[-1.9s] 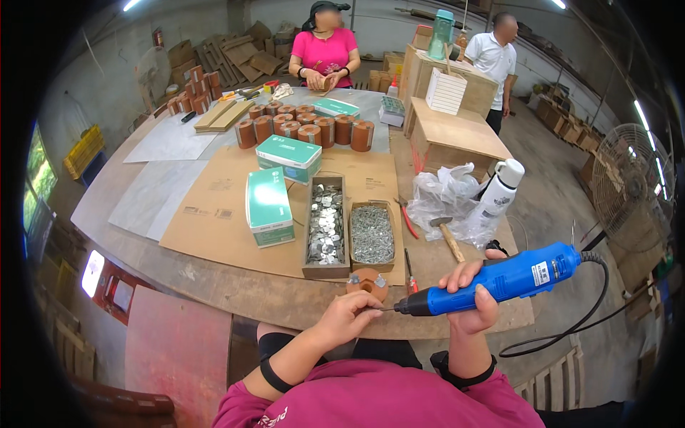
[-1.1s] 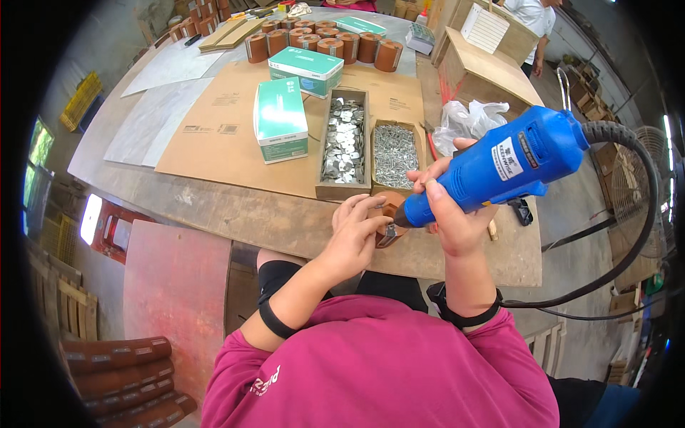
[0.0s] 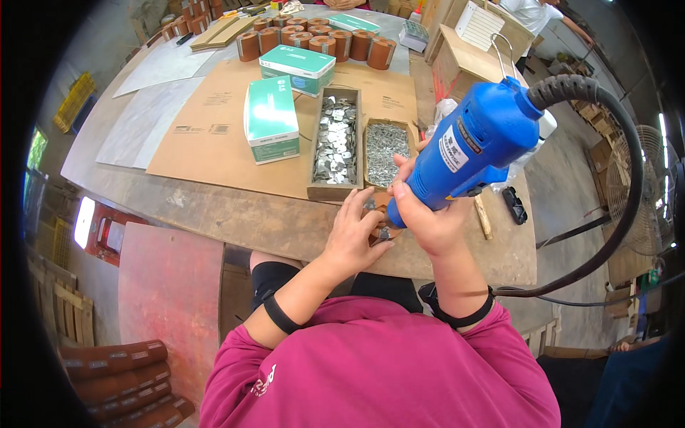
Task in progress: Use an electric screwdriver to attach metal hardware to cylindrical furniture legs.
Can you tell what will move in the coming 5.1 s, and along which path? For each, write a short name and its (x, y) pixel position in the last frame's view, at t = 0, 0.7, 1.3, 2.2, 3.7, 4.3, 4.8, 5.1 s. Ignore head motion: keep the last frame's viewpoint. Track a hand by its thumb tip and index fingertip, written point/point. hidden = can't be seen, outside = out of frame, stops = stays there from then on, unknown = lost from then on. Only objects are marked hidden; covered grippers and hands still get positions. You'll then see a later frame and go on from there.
blue electric screwdriver: (466, 150) (467, 143) (494, 169) (463, 215) stops
brown cylindrical furniture leg: (380, 215) (383, 215) (381, 216) (380, 218) (381, 220) (372, 67) (361, 58) (359, 56)
left hand: (389, 242)/(384, 216) (386, 243)/(381, 223) (384, 242)/(379, 223) (378, 245)/(373, 194) (378, 244)/(360, 207) (378, 74)/(353, 63) (368, 65)/(344, 57) (348, 58)/(335, 36)
right hand: (398, 185)/(421, 143) (404, 176)/(418, 152) (432, 188)/(454, 142) (454, 211)/(473, 198) (411, 224)/(411, 224) (408, 238)/(408, 236) (405, 249)/(407, 246) (409, 247)/(410, 246)

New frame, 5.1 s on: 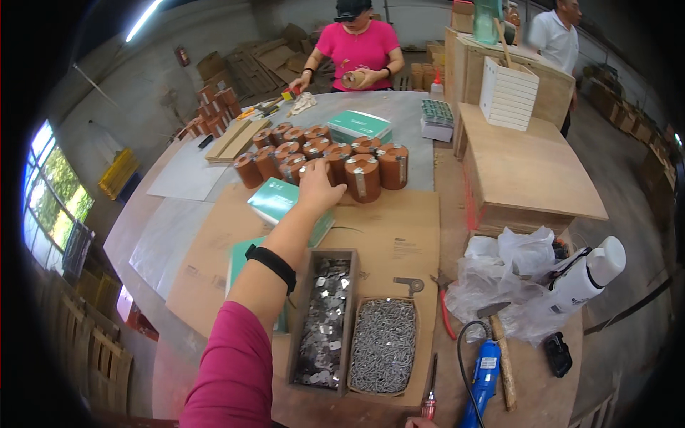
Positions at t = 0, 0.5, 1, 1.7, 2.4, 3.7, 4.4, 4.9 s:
teal and white box: (280, 205) (278, 211) (254, 221) (257, 219) (254, 236) (224, 253) (222, 254) (210, 260)
teal and white box: (246, 273) (246, 273) (259, 294) (270, 297) (270, 297) (198, 289) stops
left hand: (345, 189)/(325, 160) (299, 235)/(298, 204) (291, 222)/(264, 209) (270, 244)/(260, 235) (264, 251)/(265, 249) (249, 282)/(232, 260) (233, 281)/(223, 271) (240, 307)/(222, 280)
right hand: (409, 422)/(411, 420) (414, 418)/(416, 414) (419, 415)/(420, 412) (419, 415)/(419, 412) (420, 411)/(421, 409) (426, 406)/(428, 403) (421, 408)/(426, 402) (432, 395)/(437, 390)

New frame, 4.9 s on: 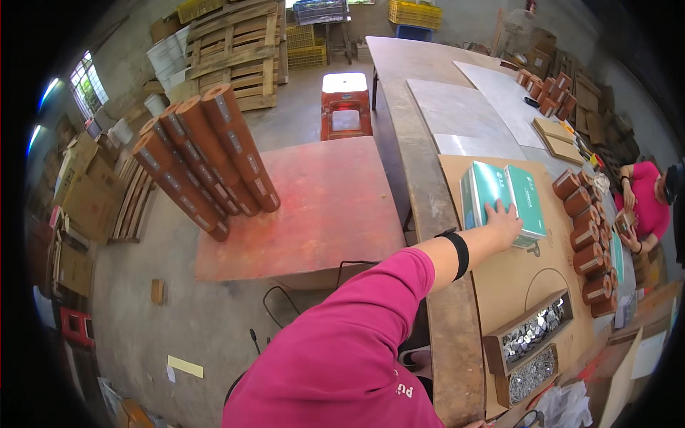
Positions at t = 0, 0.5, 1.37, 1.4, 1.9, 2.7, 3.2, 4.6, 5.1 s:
brown cylindrical furniture leg: hidden hidden (326, 147) (361, 176) (481, 393) stops
left hand: (502, 249)/(514, 221) (361, 83)/(350, 60) (308, 150)/(312, 130) (337, 182)/(343, 160) (456, 401)/(479, 393) (450, 400)/(485, 371) (453, 402)/(486, 371) (452, 397)/(485, 362) (466, 400)/(487, 367)
right hand: (483, 421)/(484, 421) (485, 420)/(487, 420) (485, 422)/(486, 421) (486, 420)/(486, 420) (465, 416)/(467, 417) (465, 403)/(468, 411) (475, 412)/(471, 415) (479, 414)/(475, 417) outside

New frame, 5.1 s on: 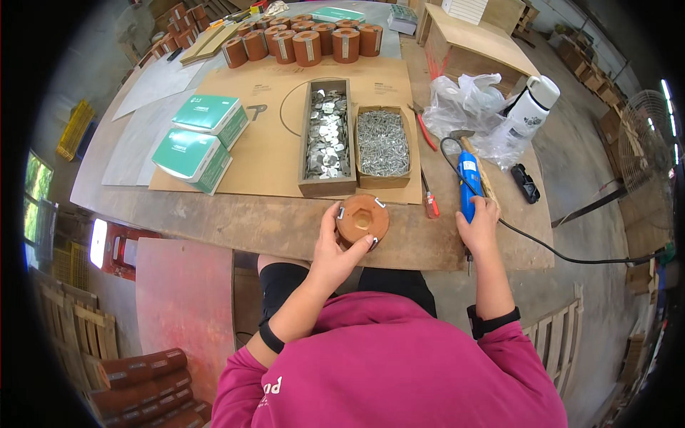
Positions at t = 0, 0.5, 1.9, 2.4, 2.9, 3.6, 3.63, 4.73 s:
left hand: (369, 237)/(342, 202) (370, 238)/(347, 202) (374, 230)/(377, 219) (370, 243)/(370, 219) (369, 250)/(368, 231) (366, 250)/(368, 231) (366, 250)/(368, 231) (369, 168)/(363, 161)
right hand: (460, 214)/(472, 200) (462, 205)/(486, 188) (458, 201)/(482, 185) (458, 201)/(483, 184) (458, 201)/(483, 186) (458, 201)/(483, 185) (458, 201)/(483, 185) (447, 200)/(472, 188)

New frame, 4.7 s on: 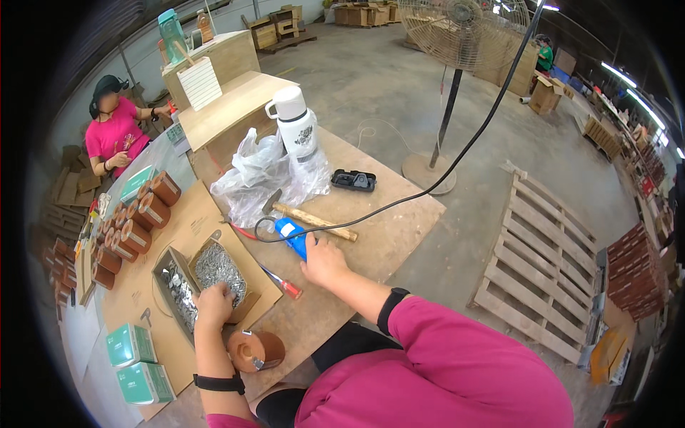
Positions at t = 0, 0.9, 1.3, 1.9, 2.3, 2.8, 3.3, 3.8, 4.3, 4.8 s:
blue electric screwdriver: (303, 244) (280, 278) (259, 337) (254, 343) (212, 323) (206, 317) (189, 309) (183, 314) (188, 311) (246, 266)
small metal plate: (257, 364) (257, 364) (257, 364) (257, 364) (261, 363) (264, 360) (269, 354) stops
left hand: (234, 300)/(227, 300) (264, 387)/(254, 377) (273, 390)/(265, 382) (271, 384)/(272, 380) (265, 367)/(254, 356) (269, 367)/(258, 354) (278, 355)/(252, 350) (279, 355)/(258, 352) (278, 355)/(258, 354) (275, 361)/(257, 352)
right hand: (305, 264)/(315, 234) (269, 268)/(235, 211) (259, 335)/(206, 276) (262, 353)/(202, 285) (202, 353)/(174, 296) (201, 353)/(177, 307) (193, 351)/(171, 313) (192, 356)/(169, 321) (205, 368)/(179, 344) (230, 296)/(213, 244)

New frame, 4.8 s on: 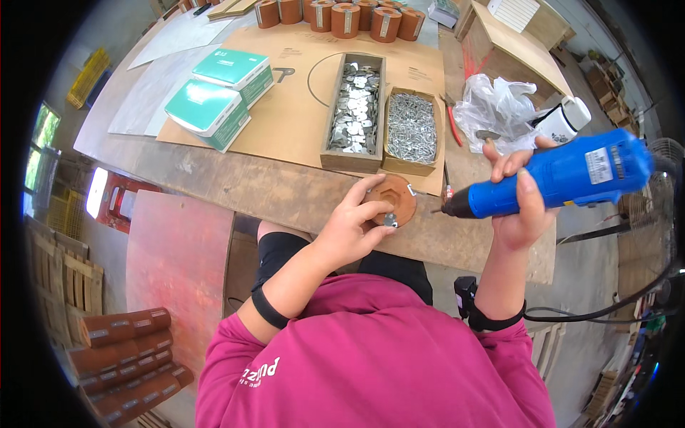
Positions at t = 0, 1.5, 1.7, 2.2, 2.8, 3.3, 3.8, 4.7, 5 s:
blue electric screwdriver: (551, 180) (499, 214) (499, 220) (504, 214) (504, 213) (501, 216) (503, 210) stops
small metal plate: (391, 219) (374, 177) (374, 177) (374, 177) (374, 177) (379, 184) (378, 192) (373, 185) (382, 188)
left hand: (387, 231)/(391, 208) (346, 130)/(343, 120) (349, 133)/(350, 126) (352, 135)/(351, 131) (383, 212)/(384, 213) (391, 226)/(392, 199) (393, 229)/(395, 208) (389, 230)/(391, 209) (399, 196)/(393, 165)
right hand: (522, 175)/(542, 134) (463, 212)/(492, 189) (462, 216)/(491, 194) (473, 208)/(502, 189) (470, 209)/(500, 188) stops

